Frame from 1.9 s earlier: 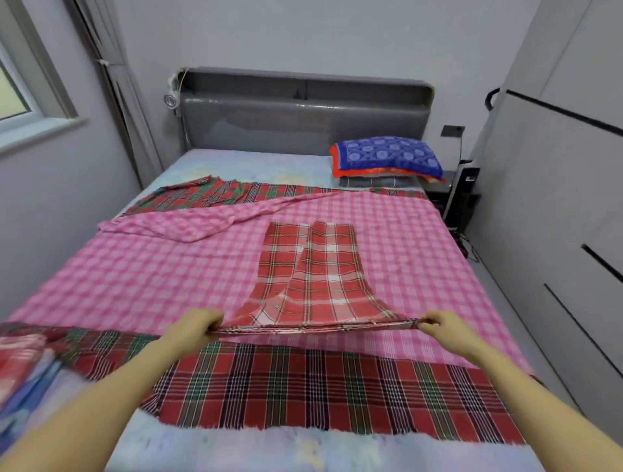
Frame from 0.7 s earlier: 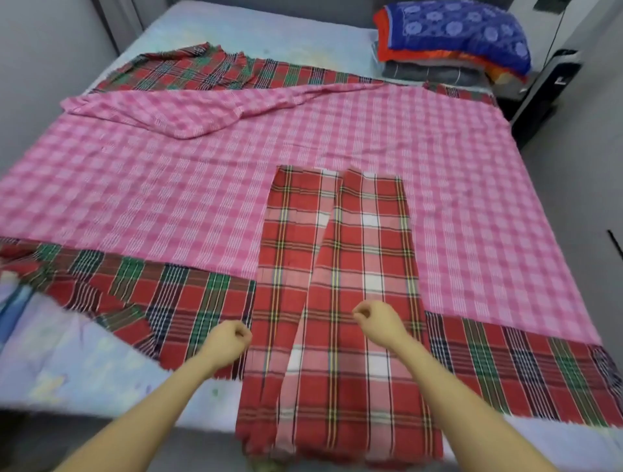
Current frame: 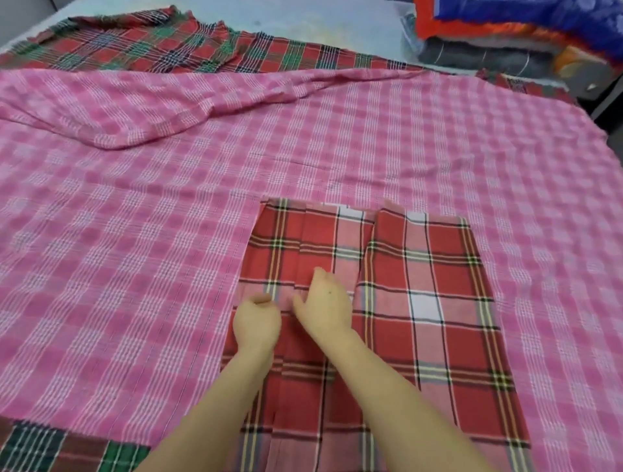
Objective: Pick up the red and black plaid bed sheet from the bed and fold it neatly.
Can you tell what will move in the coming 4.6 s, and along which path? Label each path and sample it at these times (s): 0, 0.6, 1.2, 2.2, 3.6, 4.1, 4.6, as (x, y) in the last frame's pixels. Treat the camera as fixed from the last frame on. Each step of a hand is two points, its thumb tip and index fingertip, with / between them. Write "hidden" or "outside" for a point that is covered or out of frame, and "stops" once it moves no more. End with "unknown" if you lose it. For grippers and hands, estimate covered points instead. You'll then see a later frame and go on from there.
red and white plaid bed sheet: (375, 370) (373, 309) (358, 296) (371, 408) outside outside outside
left hand: (275, 305)/(276, 296) (346, 200)/(342, 216) (285, 172)/(289, 164) (267, 403)/(247, 393) outside outside outside
right hand: (294, 289)/(315, 276) (361, 276)/(359, 256) (399, 226)/(392, 207) (379, 416)/(365, 386) outside outside outside

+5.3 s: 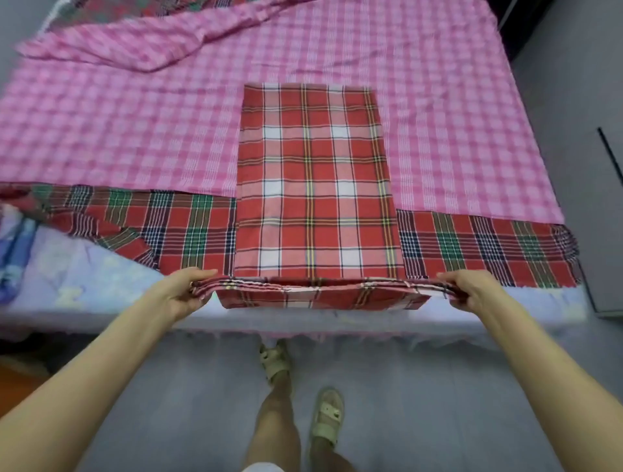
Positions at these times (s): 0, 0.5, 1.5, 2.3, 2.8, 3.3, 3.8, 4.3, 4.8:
red and white plaid bed sheet: (313, 219) (310, 172) (313, 154) (314, 146) (311, 113) (311, 123) (309, 121) (285, 219) (285, 237)
left hand: (215, 276)/(211, 275) (209, 109)/(208, 105) (241, 71)/(237, 71) (246, 161)/(248, 171) (245, 72)/(245, 69) (242, 77)/(234, 97) (248, 110)/(248, 121) (207, 202)/(198, 218) (284, 228)/(285, 206)
right hand: (436, 279)/(441, 279) (425, 114)/(425, 109) (377, 77)/(380, 77) (389, 170)/(391, 172) (381, 71)/(378, 68) (371, 99)/(381, 104) (370, 119)/(374, 120) (356, 223)/(358, 220) (349, 238)/(356, 221)

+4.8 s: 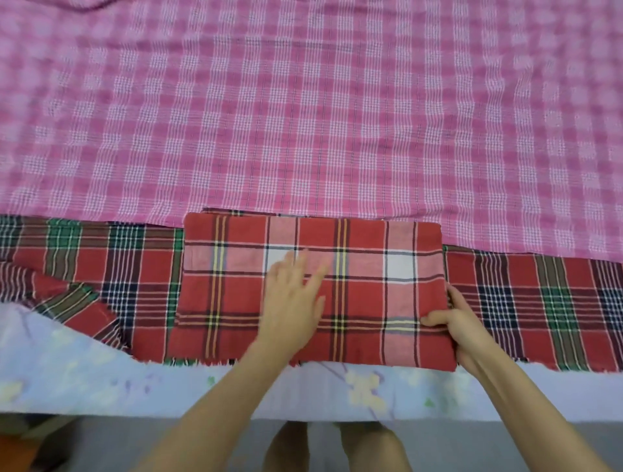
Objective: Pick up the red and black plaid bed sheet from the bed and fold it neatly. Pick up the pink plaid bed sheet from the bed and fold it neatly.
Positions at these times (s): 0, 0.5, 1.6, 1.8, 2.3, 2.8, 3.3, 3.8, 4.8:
red and white plaid bed sheet: (313, 290) (275, 286) (208, 273) (203, 281) (203, 281) (224, 313) outside outside outside
pink plaid bed sheet: (297, 92) (297, 92) (297, 92) (297, 92) (297, 92) (297, 92) (297, 92) (297, 92) outside
left hand: (318, 301)/(319, 264) (262, 259)/(260, 244) (133, 325)/(164, 318) (160, 319)/(155, 321) (165, 328)/(183, 354) (141, 352)/(155, 369) outside outside outside
right hand: (421, 324)/(426, 284) (277, 314)/(302, 251) (155, 292)/(187, 251) (176, 261)/(189, 224) (189, 233)/(215, 198) (254, 298)/(268, 292) outside outside outside

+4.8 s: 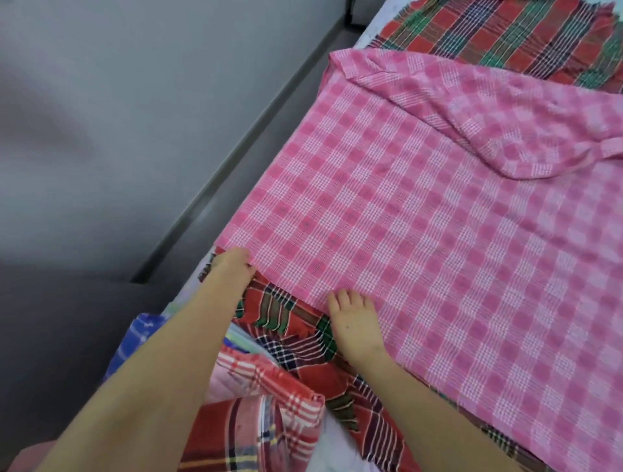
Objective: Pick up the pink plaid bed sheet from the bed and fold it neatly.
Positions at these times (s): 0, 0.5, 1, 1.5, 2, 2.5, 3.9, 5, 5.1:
pink plaid bed sheet: (477, 238) (514, 221) outside outside hidden hidden hidden outside outside
left hand: (251, 253)/(248, 251) (236, 185)/(243, 182) (337, 187)/(305, 195) (414, 227)/(411, 156) (438, 211)/(469, 132) unknown
right hand: (350, 343)/(343, 311) (374, 290)/(381, 300) (438, 322)/(426, 320) (421, 164)/(447, 148) outside unknown

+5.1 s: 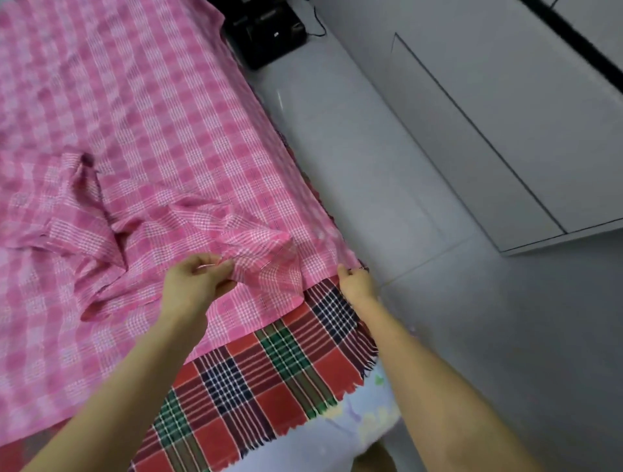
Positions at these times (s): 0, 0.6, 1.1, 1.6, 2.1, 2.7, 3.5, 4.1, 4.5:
pink plaid bed sheet: (146, 190) (36, 187) hidden hidden hidden hidden hidden hidden hidden
left hand: (234, 261)/(227, 264) (123, 228)/(118, 230) unknown
right hand: (338, 264)/(338, 282) (342, 220)/(343, 201) unknown

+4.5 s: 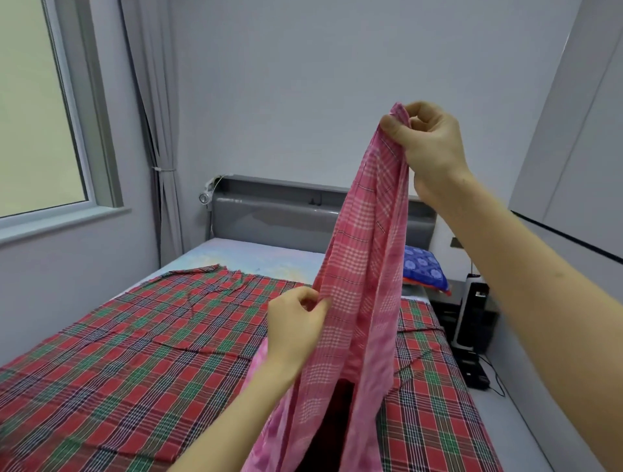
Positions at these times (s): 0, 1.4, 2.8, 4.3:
pink plaid bed sheet: (346, 326) (322, 434) (270, 397) (257, 221)
left hand: (329, 296)/(330, 304) (360, 354)/(352, 343) (70, 176)/(77, 200) (74, 80)/(76, 87)
right hand: (380, 121)/(391, 122) (353, 350)/(362, 355) (418, 435)/(400, 410) (451, 173)/(450, 178)

